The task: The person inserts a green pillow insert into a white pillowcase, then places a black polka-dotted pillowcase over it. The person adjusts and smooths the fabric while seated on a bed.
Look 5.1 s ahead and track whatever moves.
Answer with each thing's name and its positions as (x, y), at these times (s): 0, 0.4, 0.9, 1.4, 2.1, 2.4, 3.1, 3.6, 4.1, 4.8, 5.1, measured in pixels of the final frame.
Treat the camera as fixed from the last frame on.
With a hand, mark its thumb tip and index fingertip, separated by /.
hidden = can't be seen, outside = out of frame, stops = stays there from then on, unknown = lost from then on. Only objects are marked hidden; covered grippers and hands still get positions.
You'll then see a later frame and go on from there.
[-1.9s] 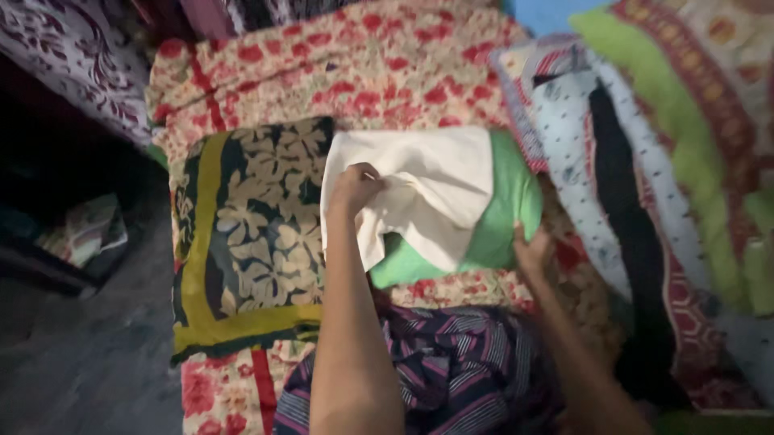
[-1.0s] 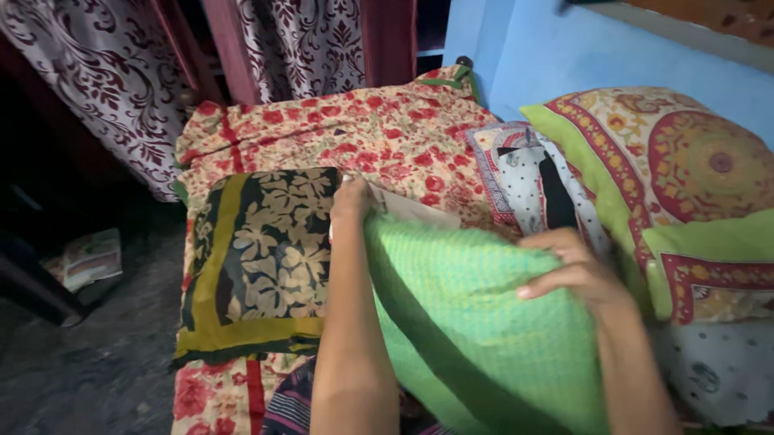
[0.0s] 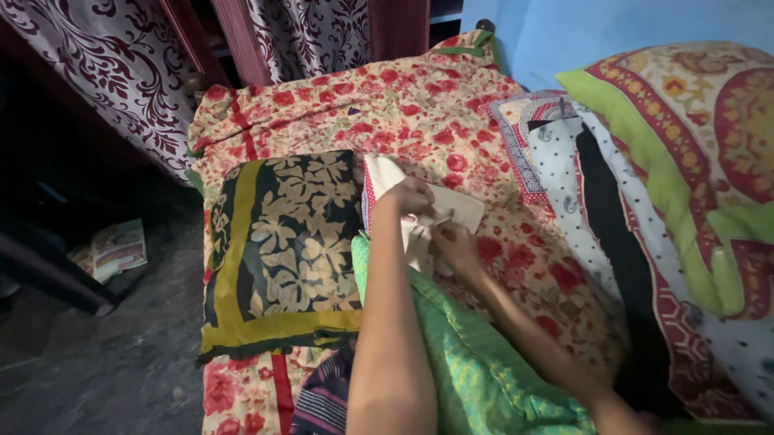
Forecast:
green pillow insert: (466, 362) (466, 362) (466, 362) (466, 362) (466, 362) (466, 362) (448, 338) (504, 320) (451, 330) (454, 332) (458, 327)
white pillowcase with patterned front: (421, 217) (425, 220) (429, 222) (434, 202) (441, 212) (425, 203) (417, 197) (411, 208) (429, 197) (417, 198) (416, 197)
left hand: (436, 216)/(432, 205) (398, 168)/(390, 162) (379, 170)/(380, 160) (421, 177)/(441, 147) (399, 176)/(419, 152) (415, 171)/(409, 167) (379, 164)/(375, 157) (382, 172)/(382, 164) (418, 191)/(412, 178) (396, 194)/(380, 180) (401, 176)/(401, 176)
right hand: (431, 228)/(433, 235) (455, 233)/(456, 241) (486, 282)/(492, 291) (451, 231)/(462, 214) (481, 224)/(478, 231) (441, 259)/(459, 235) (473, 362)/(476, 297) (586, 308)/(599, 287) (480, 311)/(490, 265) (414, 233)/(403, 204) (407, 241)/(406, 235)

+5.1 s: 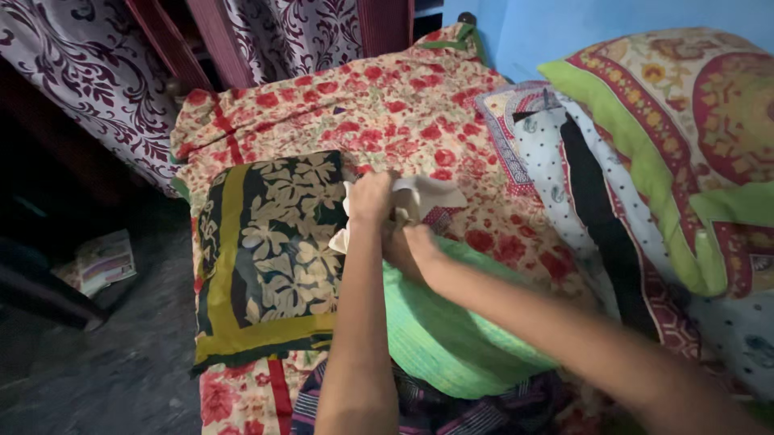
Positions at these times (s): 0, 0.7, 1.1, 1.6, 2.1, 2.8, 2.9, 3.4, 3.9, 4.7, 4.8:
green pillow insert: (453, 329) (479, 312) (473, 302) (467, 278) (496, 266) (506, 256) (519, 255) (501, 236) (456, 283) (472, 274) (467, 269)
white pillowcase with patterned front: (405, 203) (399, 205) (420, 199) (433, 185) (420, 198) (429, 186) (429, 184) (443, 150) (402, 209) (403, 202) (398, 202)
left hand: (389, 183)/(389, 183) (446, 198)/(451, 197) (413, 193)/(417, 186) (367, 217)/(364, 212) (366, 230)/(359, 223) (376, 211)/(370, 194) (383, 210)/(374, 192) (443, 185)/(431, 176) (398, 237)/(369, 243) (421, 233)/(406, 218) (415, 230)/(410, 218)
right hand: (397, 247)/(396, 240) (465, 226)/(462, 215) (470, 215)/(471, 213) (483, 197)/(482, 194) (433, 281)/(451, 242) (459, 239)/(465, 222) (469, 244)/(483, 219) (462, 208)/(466, 194) (433, 241)/(434, 237) (505, 208)/(508, 212) (495, 200)/(499, 207)

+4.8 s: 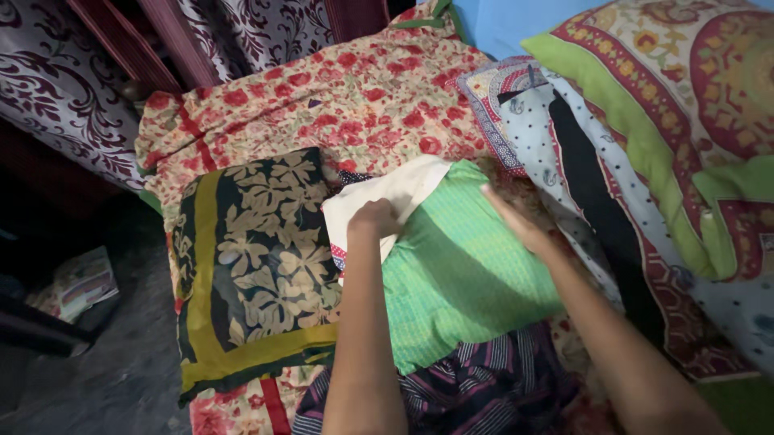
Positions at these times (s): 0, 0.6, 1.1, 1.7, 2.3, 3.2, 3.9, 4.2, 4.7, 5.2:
green pillow insert: (462, 266) (451, 285) (430, 321) (462, 316) (450, 319) (482, 297) (468, 284) (481, 261) (505, 256) (508, 271)
white pillowcase with patterned front: (381, 203) (341, 236) (371, 219) (421, 222) (435, 235) (429, 224) (431, 214) (417, 200) (434, 221) (425, 238)
left hand: (403, 232)/(396, 219) (386, 170)/(379, 159) (422, 201)/(423, 195) (501, 256)/(501, 259) (396, 284)/(386, 261) (362, 303)/(361, 301) (368, 247)/(369, 238) (388, 231)/(384, 216) (461, 285)/(465, 260) (411, 282)/(407, 272)
right hand: (486, 193)/(490, 197) (425, 229)/(435, 174) (404, 252)/(408, 234) (458, 239)/(457, 232) (476, 256)/(472, 237) (384, 319)/(395, 269) (377, 326)/(354, 310) (413, 267)/(405, 253) (425, 261)/(421, 250) (450, 323)/(437, 300)

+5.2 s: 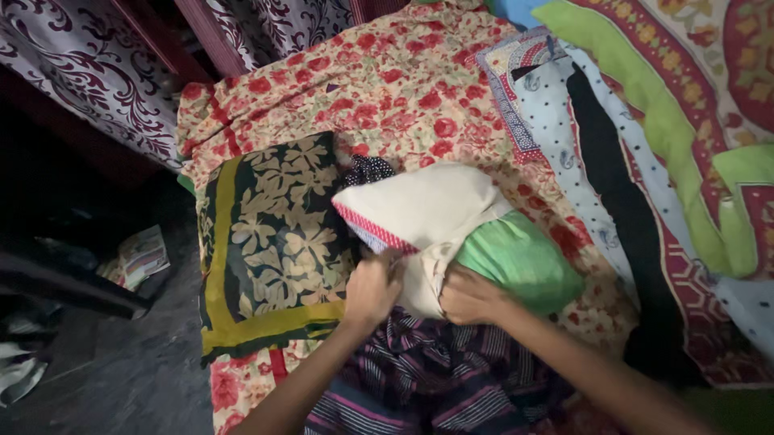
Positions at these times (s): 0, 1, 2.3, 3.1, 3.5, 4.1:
green pillow insert: (508, 256) (484, 275) (434, 249) (427, 276) (416, 283) (435, 285)
white pillowcase with patterned front: (417, 220) (412, 223) (407, 177) (401, 209) (401, 205) (404, 216)
left hand: (401, 263)/(399, 253) (426, 283)/(411, 275) (395, 217)/(380, 200) (362, 291)/(362, 265) (349, 269)/(349, 260) (422, 346)/(421, 327)
right hand: (447, 305)/(434, 282) (515, 235)/(514, 230) (410, 348)/(371, 280) (432, 314)/(401, 292) (422, 320)/(403, 282) (492, 247)/(489, 218)

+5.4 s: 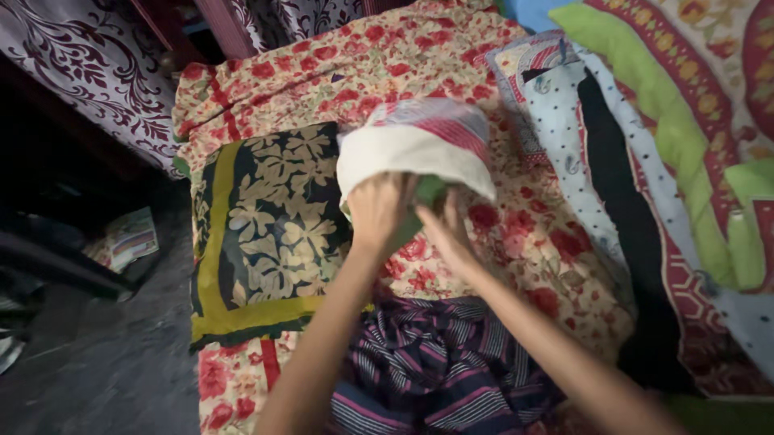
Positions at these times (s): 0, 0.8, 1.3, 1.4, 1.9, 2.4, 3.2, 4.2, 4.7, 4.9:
green pillow insert: (420, 203) (449, 269) (469, 295) (476, 296) (476, 333) (514, 308) (464, 301) (461, 239) (437, 245) (413, 282)
white pillowcase with patterned front: (414, 147) (438, 190) (429, 207) (437, 210) (450, 219) (432, 205) (453, 210) (362, 209) (357, 202) (364, 211)
left hand: (412, 175)/(399, 174) (426, 241)/(431, 223) (421, 311)/(419, 296) (431, 309)/(423, 296) (366, 188)/(355, 195) (306, 222)/(305, 233) (382, 205)/(368, 214) (424, 243)/(416, 214) (377, 261)/(375, 247) (321, 276)/(324, 266)
right hand: (415, 211)/(443, 185) (472, 226)/(457, 225) (475, 212)/(459, 211) (482, 213)/(466, 212) (510, 226)/(491, 226) (514, 213)/(494, 212) (508, 245)/(477, 238) (464, 280)/(450, 281) (463, 248)/(483, 225) (447, 254)/(479, 216)

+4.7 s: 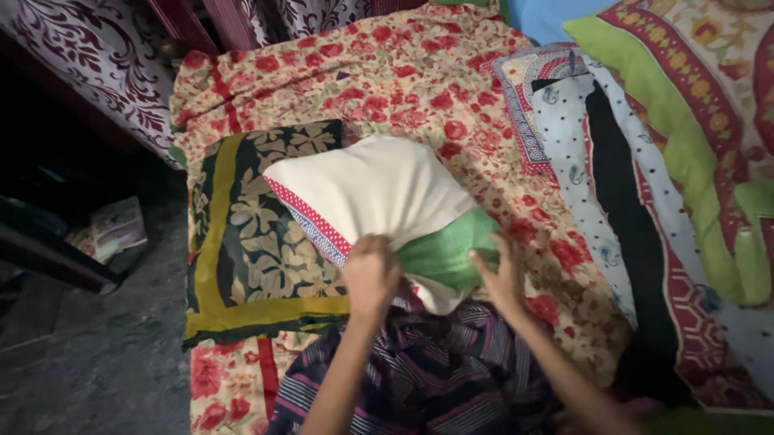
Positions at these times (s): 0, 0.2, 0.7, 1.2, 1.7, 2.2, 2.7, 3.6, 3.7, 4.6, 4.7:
green pillow insert: (445, 251) (419, 287) (463, 268) (456, 311) (478, 362) (543, 349) (537, 350) (577, 275) (560, 266) (456, 263) (449, 262)
white pillowcase with patterned front: (369, 203) (377, 213) (397, 195) (409, 229) (442, 240) (478, 247) (465, 244) (475, 209) (467, 201) (463, 185) (462, 184)
left hand: (386, 264)/(385, 249) (330, 276)/(333, 266) (454, 234)/(448, 182) (487, 253)/(494, 237) (515, 301)/(524, 284) (516, 317)/(524, 298) (522, 299)/(536, 287) (538, 319)/(539, 307) (489, 279)/(497, 253) (455, 296)/(448, 280) (457, 302)/(450, 279)
right hand: (471, 256)/(492, 234) (456, 260)/(489, 224) (489, 228)/(503, 214) (463, 294)/(464, 274) (478, 238)/(478, 225) (510, 238)/(512, 227) (516, 264)/(519, 252) (499, 239)/(504, 227) (495, 208)/(500, 197) (493, 249)/(501, 235) (481, 266)/(495, 248)

